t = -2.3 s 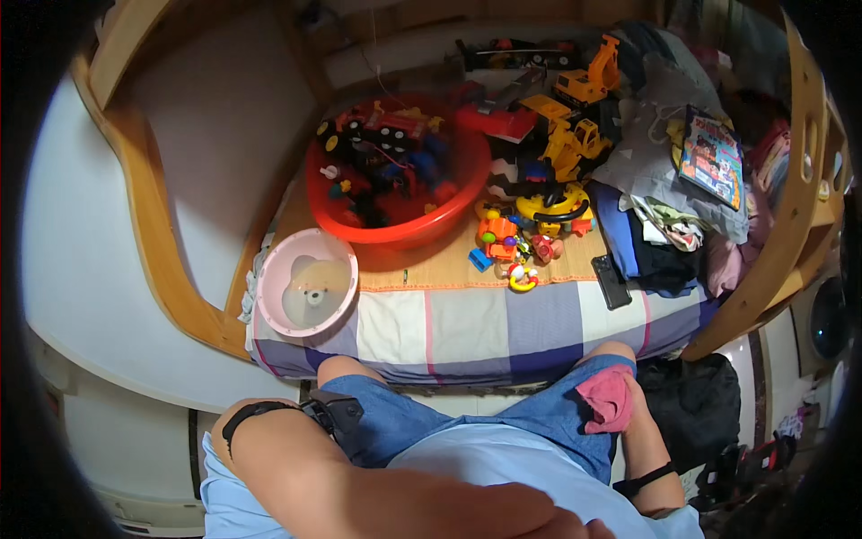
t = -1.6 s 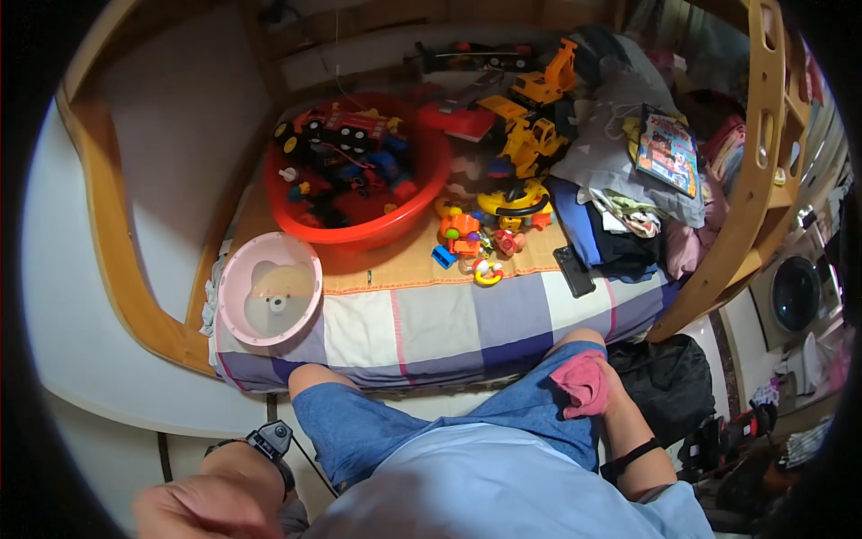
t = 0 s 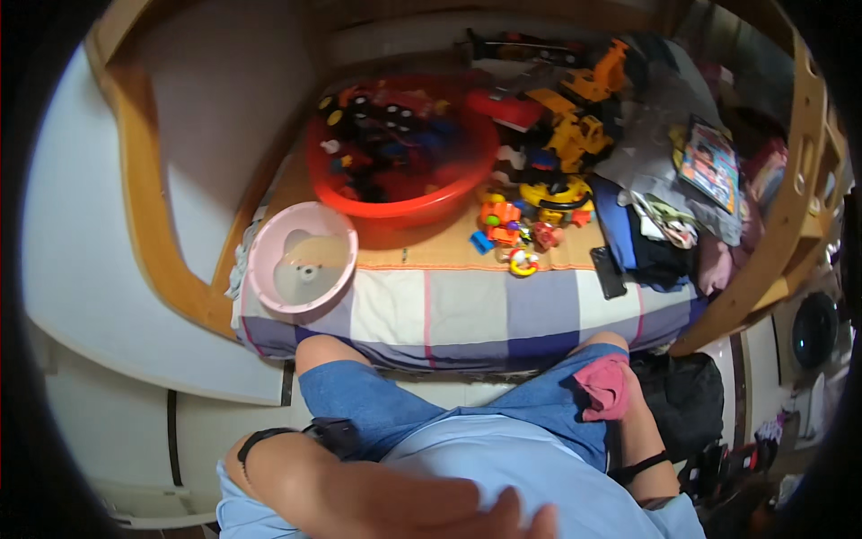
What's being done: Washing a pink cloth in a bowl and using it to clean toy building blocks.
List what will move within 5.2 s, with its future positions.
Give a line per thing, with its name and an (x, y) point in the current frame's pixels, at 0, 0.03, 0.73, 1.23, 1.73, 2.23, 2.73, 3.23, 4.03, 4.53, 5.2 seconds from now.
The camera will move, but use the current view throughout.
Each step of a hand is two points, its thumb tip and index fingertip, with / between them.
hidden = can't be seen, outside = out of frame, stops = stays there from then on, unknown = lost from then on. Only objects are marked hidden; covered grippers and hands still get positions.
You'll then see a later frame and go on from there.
pink cloth: (603, 387) (605, 387) (596, 375) (372, 285) (273, 257) (240, 261) (256, 258) (256, 258) (299, 272) (325, 270) (302, 280)
pink bowl with bear print: (303, 257) (303, 257) (303, 257) (291, 254) (296, 253) (303, 255) (307, 255) (329, 266) (342, 274) stops
left hand: outside/(559, 536) outside/(544, 530) (483, 448)/(505, 424) (323, 327)/(326, 316) (340, 309)/(332, 287) (310, 289)/(309, 284) (283, 295)/(253, 281) (304, 312)/(274, 304) (332, 297)/(326, 270) (358, 304)/(361, 287) (346, 277)/(337, 264)
right hand: (586, 418)/(591, 380) (583, 419)/(589, 381) (619, 348)/(595, 348) (482, 247)/(446, 257) (390, 227)/(364, 239) (330, 262)/(328, 271) (354, 276)/(352, 280) (385, 285)/(378, 290) (399, 295)/(395, 300) (416, 297)/(414, 300) (404, 242)/(392, 265)

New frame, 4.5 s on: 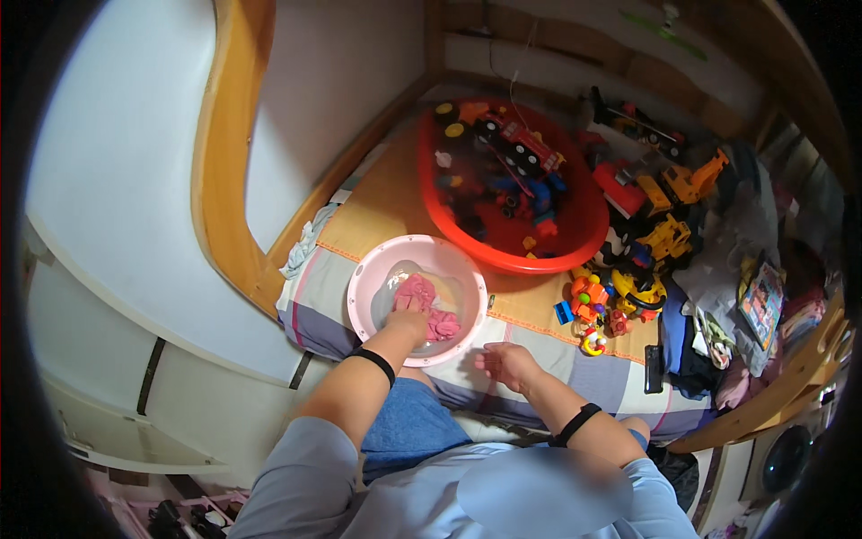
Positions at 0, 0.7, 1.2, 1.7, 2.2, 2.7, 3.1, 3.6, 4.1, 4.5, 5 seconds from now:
pink cloth: (426, 306) (408, 316) (405, 319) (418, 308) (416, 308) (415, 307) (410, 302) (425, 309) (418, 290) (419, 292) (416, 302)
left hand: (420, 332)/(426, 314) (422, 305)/(414, 288) (414, 346)/(407, 317) (449, 317)/(447, 294) (457, 302)/(448, 298) (428, 291)/(419, 287) (408, 311)/(413, 292) (406, 331)/(406, 317) (416, 287)/(428, 275) (459, 295)/(446, 291) (446, 288)/(440, 294)
right hand: (488, 346)/(483, 348) (504, 298)/(479, 312) (452, 293)/(454, 310) (445, 291)/(425, 304) (440, 294)/(422, 294) (449, 290)/(433, 291) (447, 292)/(433, 297) (447, 294)/(438, 299) (446, 283)/(432, 297) (440, 284)/(422, 286) (442, 288)/(425, 295)

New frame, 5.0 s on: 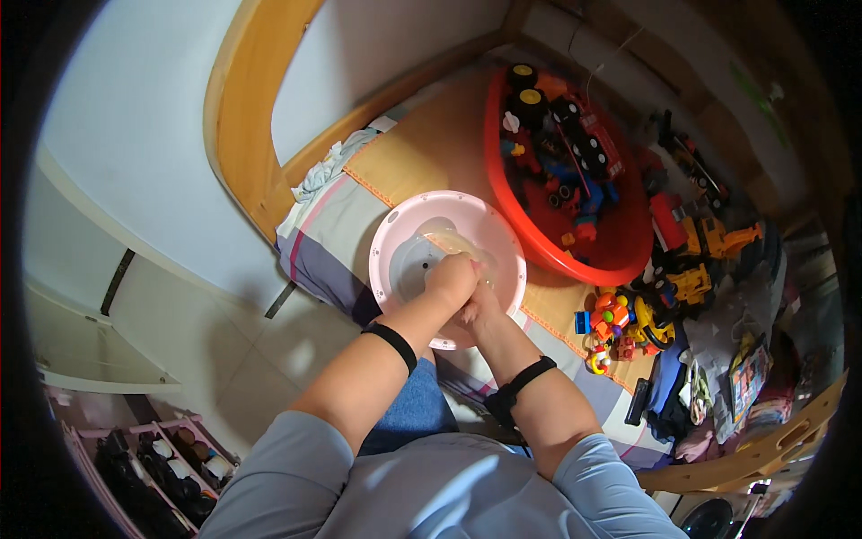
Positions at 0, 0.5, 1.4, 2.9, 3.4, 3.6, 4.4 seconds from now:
pink cloth: (471, 284) (457, 291) (469, 272) (462, 271) (455, 277) (450, 292) (477, 256)
left hand: (482, 264)/(470, 267) (478, 255)/(464, 266) (460, 267)/(473, 249) (450, 251)/(434, 252) (434, 285)/(434, 266) (437, 289)/(440, 279) (485, 257)/(473, 257)
right hand: (472, 260)/(452, 262) (477, 263)/(466, 265) (473, 256)/(455, 258) (484, 257)/(477, 258) (458, 277)/(442, 284) (457, 268)/(439, 278) (479, 254)/(461, 251)

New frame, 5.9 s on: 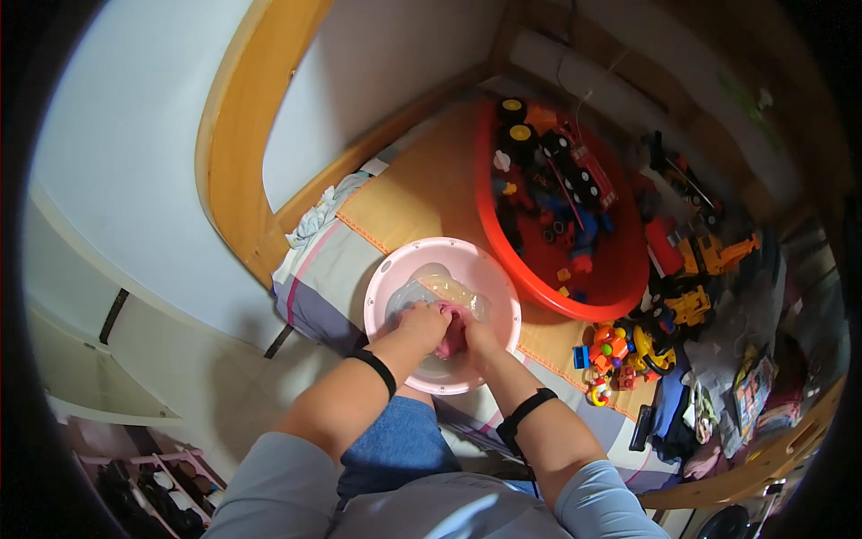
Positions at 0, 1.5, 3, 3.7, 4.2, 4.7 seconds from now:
pink cloth: (451, 329) (463, 331) (432, 315) (427, 311) (450, 323) (470, 304)
left hand: (437, 329)/(440, 314) (478, 311)/(466, 311) (430, 302)/(425, 287) (419, 340)/(422, 334) (419, 345)/(417, 332) (445, 297)/(460, 278)
right hand: (463, 307)/(452, 313) (465, 304)/(457, 310) (452, 338)/(465, 319) (447, 347)/(448, 328) (481, 322)/(491, 310) (505, 289)/(512, 274)

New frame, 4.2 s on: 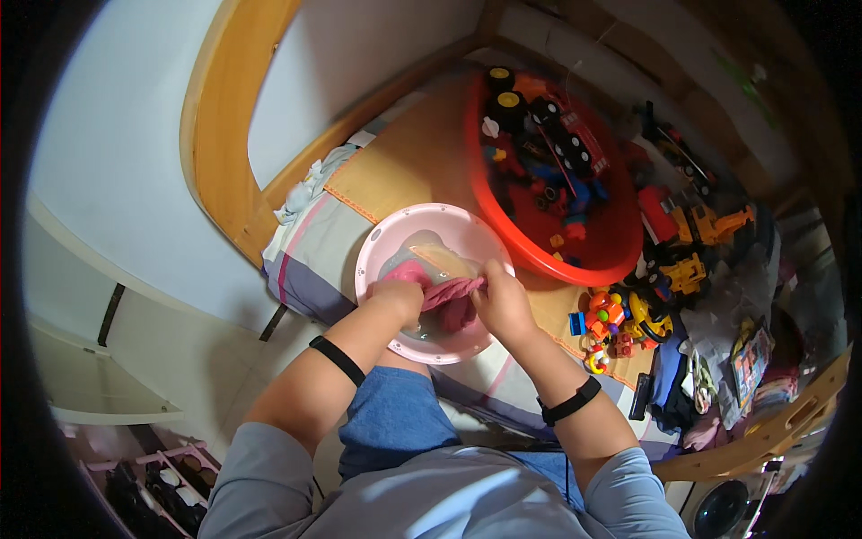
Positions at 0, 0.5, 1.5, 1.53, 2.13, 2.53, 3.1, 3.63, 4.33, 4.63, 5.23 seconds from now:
pink cloth: (442, 292) (461, 269) (452, 268) (449, 270) (450, 269) (463, 247) (460, 278) (466, 294) (472, 278) (472, 278) (445, 286)
left hand: (411, 316)/(409, 303) (435, 264)/(449, 244) (444, 233)/(461, 221) (442, 234)/(458, 221) (427, 272)/(442, 241) (472, 289)/(447, 226) (436, 273)/(450, 248) (463, 300)/(474, 279) (446, 293)/(457, 269) (441, 287)/(443, 278) (429, 297)/(431, 278)
right hand: (472, 289)/(482, 276) (496, 252)/(503, 237) (451, 286)/(458, 268) (453, 289)/(460, 271) (472, 256)/(476, 247) (483, 243)/(480, 224) (493, 260)/(457, 261) (471, 257)/(455, 260) (452, 264)/(443, 261) (451, 270)/(450, 266) (463, 257)/(443, 259)

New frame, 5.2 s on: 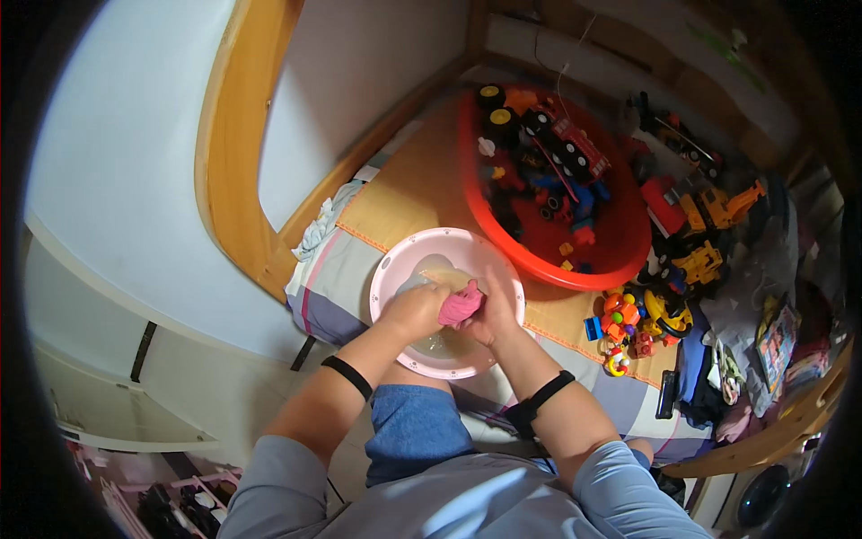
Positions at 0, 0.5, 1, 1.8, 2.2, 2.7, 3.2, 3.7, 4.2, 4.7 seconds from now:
pink cloth: (461, 305) (468, 314) (467, 306) (466, 293) (479, 310) (471, 311) (465, 313) (462, 305) (477, 328) (473, 350)
left hand: (446, 317)/(447, 299) (452, 298)/(462, 288) (454, 302)/(457, 296) (445, 310)/(461, 281) (459, 300)/(487, 285) (459, 300)/(463, 294) (452, 322)/(458, 311) (445, 317)/(456, 280) (458, 325)/(482, 317) (448, 330)/(474, 319)
right hand: (476, 276)/(457, 280) (454, 311)/(445, 302) (450, 317)/(457, 306) (459, 311)/(464, 307) (456, 313)/(457, 316) (447, 322)/(453, 321) (447, 328)/(456, 313) (451, 321)/(454, 299) (460, 313)/(454, 334) (444, 356)/(444, 355)

